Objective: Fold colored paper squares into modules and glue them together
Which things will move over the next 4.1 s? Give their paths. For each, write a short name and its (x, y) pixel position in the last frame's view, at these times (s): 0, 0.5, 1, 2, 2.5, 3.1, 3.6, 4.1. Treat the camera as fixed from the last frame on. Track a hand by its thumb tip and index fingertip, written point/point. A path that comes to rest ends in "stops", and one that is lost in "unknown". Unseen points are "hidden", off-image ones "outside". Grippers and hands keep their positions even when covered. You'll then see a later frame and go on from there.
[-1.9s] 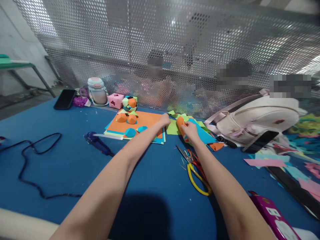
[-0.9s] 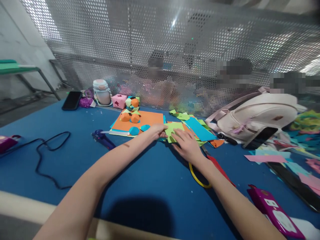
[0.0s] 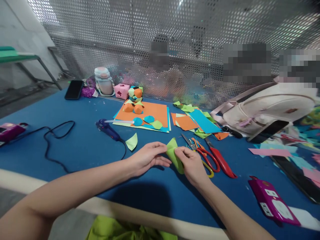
light green paper square: (174, 155) (174, 158) (171, 166) (166, 154) (164, 162) (158, 162) stops
left hand: (168, 148)/(167, 149) (167, 149)/(163, 152) (167, 144)/(166, 146) (161, 141)/(159, 144) (156, 149)/(158, 149) (153, 148)/(160, 148) (152, 146)/(160, 149) (156, 149)/(160, 149)
right hand: (174, 150)/(173, 156) (205, 136)/(203, 145) (180, 155)/(179, 158) (185, 146)/(180, 144) (170, 159)/(171, 160) (173, 170)/(160, 163) (167, 174)/(156, 172) (167, 174)/(156, 174)

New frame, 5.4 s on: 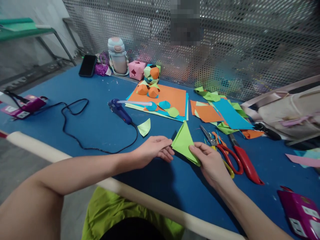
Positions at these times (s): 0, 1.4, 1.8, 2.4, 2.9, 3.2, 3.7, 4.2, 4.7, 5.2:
light green paper square: (185, 143) (184, 142) (183, 142) (187, 157) (187, 161) (186, 163) (185, 157) (182, 149) (180, 145) (175, 140)
left hand: (174, 140)/(172, 149) (176, 151)/(172, 152) (174, 147)/(170, 150) (174, 155)/(174, 158) (174, 157)/(173, 160) (175, 159)/(174, 162) (173, 154)/(173, 155) (171, 149)/(170, 150) (168, 146)/(167, 146) (163, 137)/(162, 137)
right hand: (189, 147)/(189, 147) (188, 147)/(188, 148) (187, 149)/(188, 150) (180, 158)/(180, 152) (181, 157)/(180, 153) (191, 147)/(194, 151) (205, 139)/(197, 143) (178, 161)/(177, 160) (178, 154)/(175, 157) (180, 163)/(181, 166)

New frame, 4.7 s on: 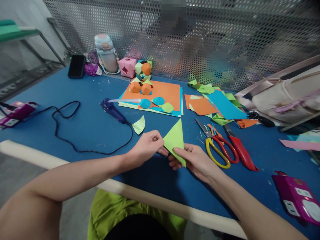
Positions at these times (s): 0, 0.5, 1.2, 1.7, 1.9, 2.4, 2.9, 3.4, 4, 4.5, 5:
light green paper square: (175, 140) (169, 135) (178, 141) (183, 150) (181, 148) (180, 141) (183, 150) (183, 155) (170, 152) (164, 151) (166, 145)
left hand: (163, 142)/(162, 142) (158, 134)/(156, 134) (168, 146)/(166, 146) (168, 153)/(170, 153) (170, 154)/(170, 154) (168, 147)/(166, 147) (169, 154)/(169, 153) (171, 156)/(170, 155) (161, 145)/(159, 148) (156, 142)/(154, 144) (155, 143)/(154, 144)
right hand: (173, 149)/(171, 153) (175, 158)/(177, 160) (177, 141)/(177, 146) (176, 141)/(179, 147) (184, 135)/(190, 151) (176, 143)/(174, 151) (175, 146)/(173, 148) (186, 136)/(183, 138) (177, 146)/(168, 141) (164, 157)/(160, 142) (166, 193)/(157, 158)

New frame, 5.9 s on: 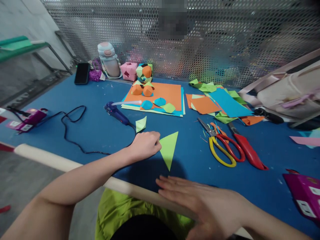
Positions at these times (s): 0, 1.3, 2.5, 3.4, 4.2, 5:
light green paper square: (169, 148) (169, 157) (166, 146) (170, 147) (175, 141) (175, 142)
left hand: (157, 142)/(156, 145) (173, 146)/(170, 151) (162, 133)/(159, 134) (158, 140)/(166, 135) (157, 140)/(161, 145) (168, 141)/(165, 142)
right hand: outside/(159, 187) (180, 153)/(181, 159) (180, 158)/(178, 156) (179, 157)/(175, 156) (185, 145)/(190, 154) (182, 143)/(185, 149)

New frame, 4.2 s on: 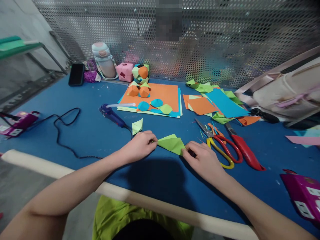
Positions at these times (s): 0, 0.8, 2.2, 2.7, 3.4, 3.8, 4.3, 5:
light green paper square: (172, 144) (172, 145) (174, 155) (176, 144) (180, 146) (178, 148) (176, 147) (177, 156)
left hand: (154, 143)/(158, 148) (165, 144)/(162, 145) (163, 150)/(165, 153) (167, 148)/(167, 151) (168, 144)/(163, 148) (167, 144)/(161, 149) (166, 145)/(162, 142) (167, 148)/(165, 156)
right hand: (182, 148)/(187, 157) (179, 146)/(183, 152) (176, 154)/(176, 158) (184, 146)/(185, 148) (187, 145)/(191, 140) (187, 144)/(186, 145) (186, 144)/(184, 144) (182, 148)/(179, 150)

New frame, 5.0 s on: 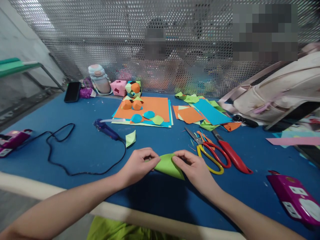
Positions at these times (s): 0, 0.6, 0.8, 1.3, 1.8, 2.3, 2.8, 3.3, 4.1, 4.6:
light green paper square: (169, 166) (170, 166) (170, 166) (175, 157) (176, 158) (176, 158) (175, 156) (173, 162) (169, 173) (170, 174)
left hand: (159, 158)/(158, 166) (159, 159)/(159, 166) (159, 159)/(159, 167) (159, 153)/(159, 153) (159, 154)/(156, 157) (159, 154)/(154, 156) (155, 150)/(155, 146) (166, 159)/(159, 168) (169, 160)/(164, 169) (168, 160)/(165, 167)
right hand: (173, 158)/(171, 159) (173, 156)/(172, 161) (173, 155)/(172, 161) (181, 148)/(181, 152) (182, 148)/(181, 151) (182, 149)/(181, 152) (183, 147)/(183, 151) (177, 152)/(176, 157) (171, 159)/(170, 164) (171, 159)/(171, 164)

